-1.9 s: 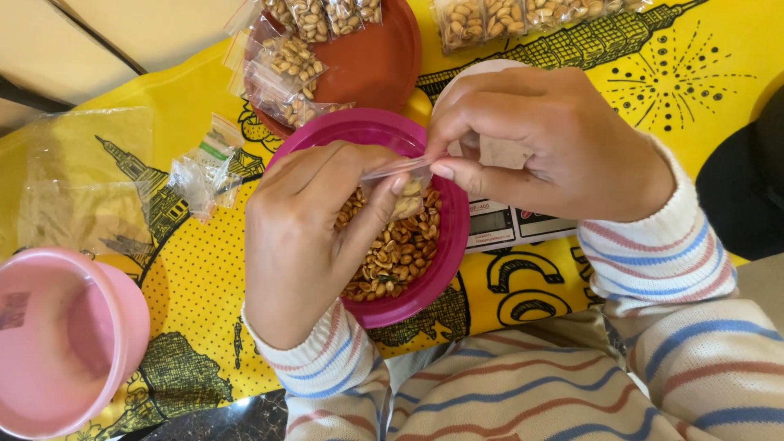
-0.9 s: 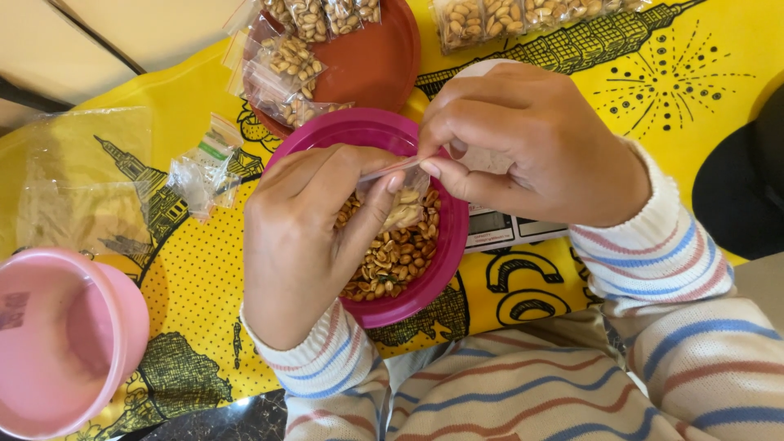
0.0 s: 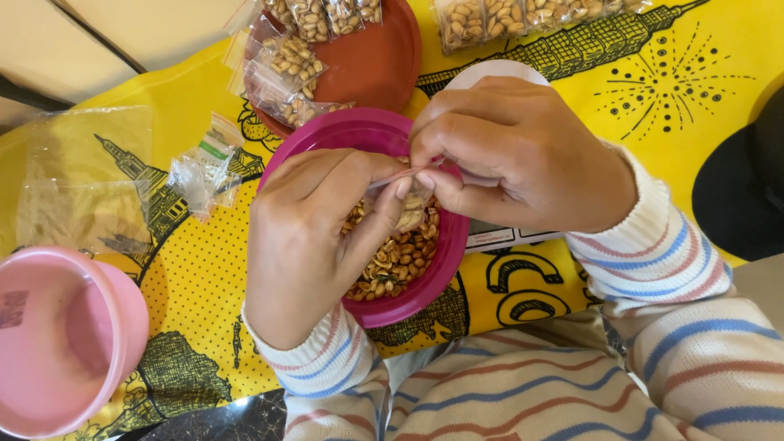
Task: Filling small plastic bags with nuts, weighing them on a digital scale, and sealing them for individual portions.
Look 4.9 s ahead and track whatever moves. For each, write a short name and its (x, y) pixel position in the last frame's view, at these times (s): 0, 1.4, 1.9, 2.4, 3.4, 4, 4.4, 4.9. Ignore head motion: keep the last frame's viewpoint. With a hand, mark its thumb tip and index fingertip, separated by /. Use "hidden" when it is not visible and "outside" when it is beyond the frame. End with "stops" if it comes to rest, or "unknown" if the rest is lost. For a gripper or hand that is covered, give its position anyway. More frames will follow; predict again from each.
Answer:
small clear zip bag of peanuts: (408, 202) (410, 207) (411, 190) (423, 195) (424, 205) (423, 198) (423, 184) (421, 182)
left hand: (407, 177)/(401, 178) (406, 181)/(399, 184) (400, 177)/(387, 167) (417, 181)/(406, 176) (414, 188)/(407, 182) (412, 180)/(400, 177) (421, 182)/(406, 159) (407, 173)/(398, 167)
right hand: (419, 166)/(426, 166) (417, 169)/(423, 172) (431, 202)/(429, 156) (420, 210)/(421, 201) (427, 205)/(408, 198) (433, 188)/(412, 176) (425, 162)/(429, 163) (421, 170)/(425, 165)

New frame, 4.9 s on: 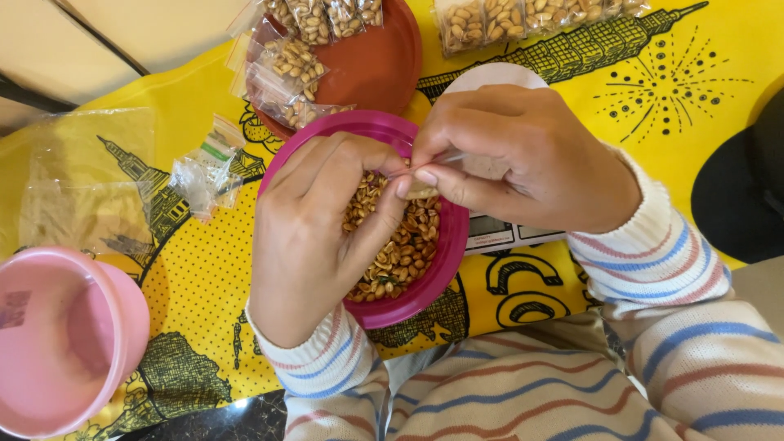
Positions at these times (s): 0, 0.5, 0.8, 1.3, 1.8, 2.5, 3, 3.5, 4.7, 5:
small clear zip bag of peanuts: (421, 184) (422, 190) (423, 189) (420, 190) (419, 188) (413, 130) (392, 165) (398, 167) (406, 157) (413, 154)
left hand: (407, 175)/(398, 169) (404, 178)/(400, 175) (408, 180)/(400, 172) (402, 179)/(398, 177) (395, 184)/(384, 183) (384, 177)/(329, 106) (413, 181)/(378, 147) (420, 181)/(391, 152) (400, 166)/(387, 136) (412, 169)/(394, 122)
right hand: (421, 172)/(425, 167) (421, 180)/(423, 173) (424, 177)/(423, 171) (420, 180)/(419, 174) (427, 209)/(415, 161) (440, 150)/(443, 102) (433, 165)/(421, 128) (417, 159)/(411, 142) (417, 182)/(423, 140) (417, 173)/(436, 149)

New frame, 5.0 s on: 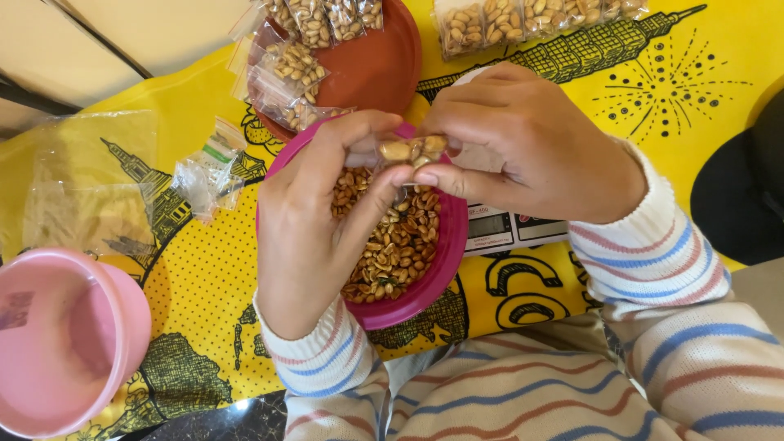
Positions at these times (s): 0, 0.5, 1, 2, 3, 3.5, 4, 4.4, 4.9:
small clear zip bag of peanuts: (412, 154) (417, 154) (415, 154) (414, 166) (404, 151) (402, 135) (407, 126) (407, 128) (408, 140)
left hand: (411, 169)/(393, 123) (403, 170)/(385, 122) (405, 168)/(392, 135) (434, 189)/(398, 125) (417, 175)/(388, 110) (395, 156)/(348, 88) (415, 170)/(339, 75) (412, 175)/(363, 96) (406, 165)/(393, 130)
right hand: (416, 173)/(435, 150) (424, 168)/(430, 143) (421, 159)/(421, 139) (420, 158)/(425, 138) (428, 159)/(424, 127) (421, 166)/(411, 142) (423, 151)/(415, 122) (426, 164)/(431, 153) (421, 155)/(396, 132)

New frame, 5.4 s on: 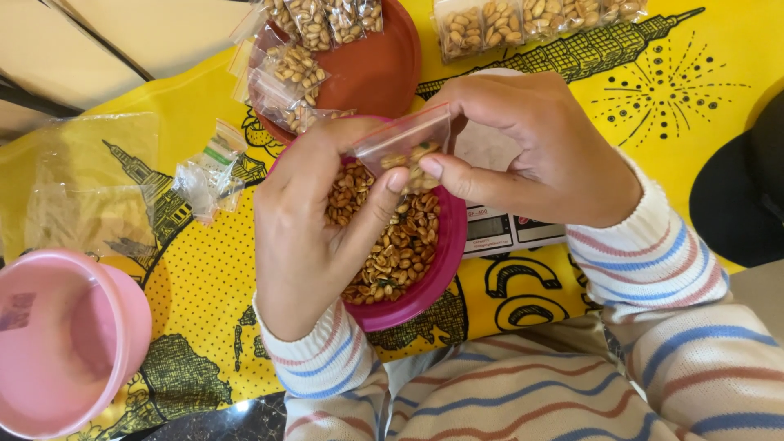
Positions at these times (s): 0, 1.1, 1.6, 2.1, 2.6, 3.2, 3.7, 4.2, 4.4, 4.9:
small clear zip bag of peanuts: (405, 149) (411, 150) (413, 149) (414, 158) (413, 145) (417, 152) (418, 151) (419, 155) (415, 162) (421, 156)
left hand: (402, 167)/(388, 132) (405, 175)/(384, 134) (410, 169)/(398, 151) (406, 169)/(402, 161) (395, 163)/(384, 147) (401, 166)/(395, 143) (407, 166)/(401, 163) (410, 173)/(402, 161) (402, 183)/(400, 168) (411, 172)/(402, 161)
right hand: (420, 158)/(403, 136) (423, 154)/(404, 137) (417, 159)/(403, 143) (419, 157)/(406, 139) (431, 140)/(407, 120) (419, 157)/(405, 133) (423, 153)/(408, 133) (417, 149)/(419, 145) (414, 154)/(415, 152) (424, 153)/(421, 145)

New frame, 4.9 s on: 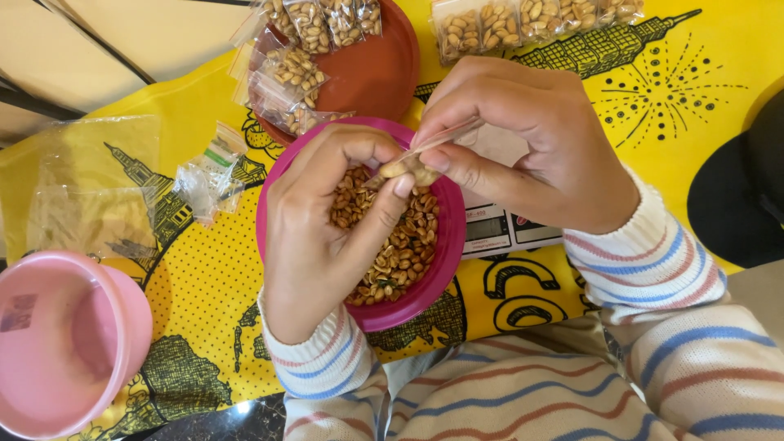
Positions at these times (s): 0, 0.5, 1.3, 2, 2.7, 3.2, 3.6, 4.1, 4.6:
small clear zip bag of peanuts: (418, 158) (419, 159) (432, 156) (429, 155) (413, 131) (409, 129) (409, 122) (407, 129) (400, 126)
left hand: (408, 174)/(399, 163) (411, 172)/(401, 165) (407, 170)/(399, 165) (413, 173)/(405, 167) (396, 166)/(379, 139) (397, 165)/(377, 136) (407, 173)/(383, 136) (403, 171)/(378, 140) (399, 170)/(378, 127)
right hand: (421, 155)/(418, 147) (424, 156)/(417, 143) (426, 156)/(423, 144) (424, 153)/(427, 152) (423, 178)/(402, 134) (418, 189)/(410, 149) (422, 170)/(420, 152) (423, 179)/(412, 148) (426, 168)/(420, 154)

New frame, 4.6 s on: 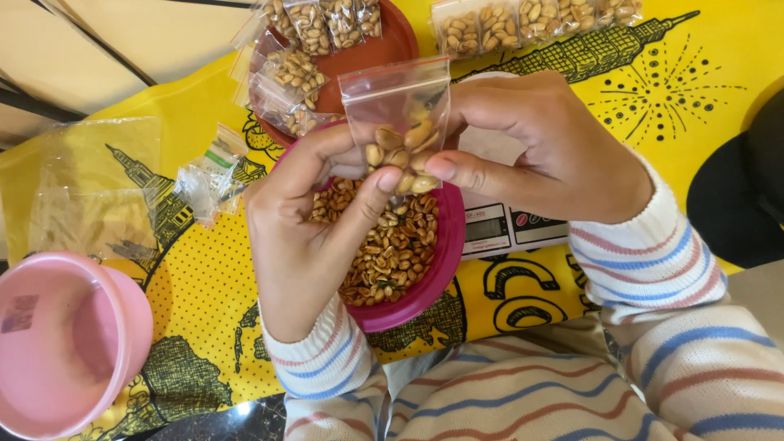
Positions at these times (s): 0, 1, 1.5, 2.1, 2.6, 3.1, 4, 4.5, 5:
small clear zip bag of peanuts: (399, 127) (436, 67) hidden hidden hidden hidden hidden hidden hidden
left hand: (399, 171)/(378, 129) (335, 153)/(320, 102) (294, 159)/(278, 117) (289, 155)/(274, 116) (286, 157)/(269, 121) (291, 158)/(279, 123) (267, 160)/(251, 129) (209, 199)/(208, 172) (246, 199)/(242, 169)
right hand: (425, 170)/(419, 156) (453, 102)/(456, 87) (616, 1)/(612, 28) outside/(630, 2) (578, 33)/(598, 16) (586, 22)/outside unknown

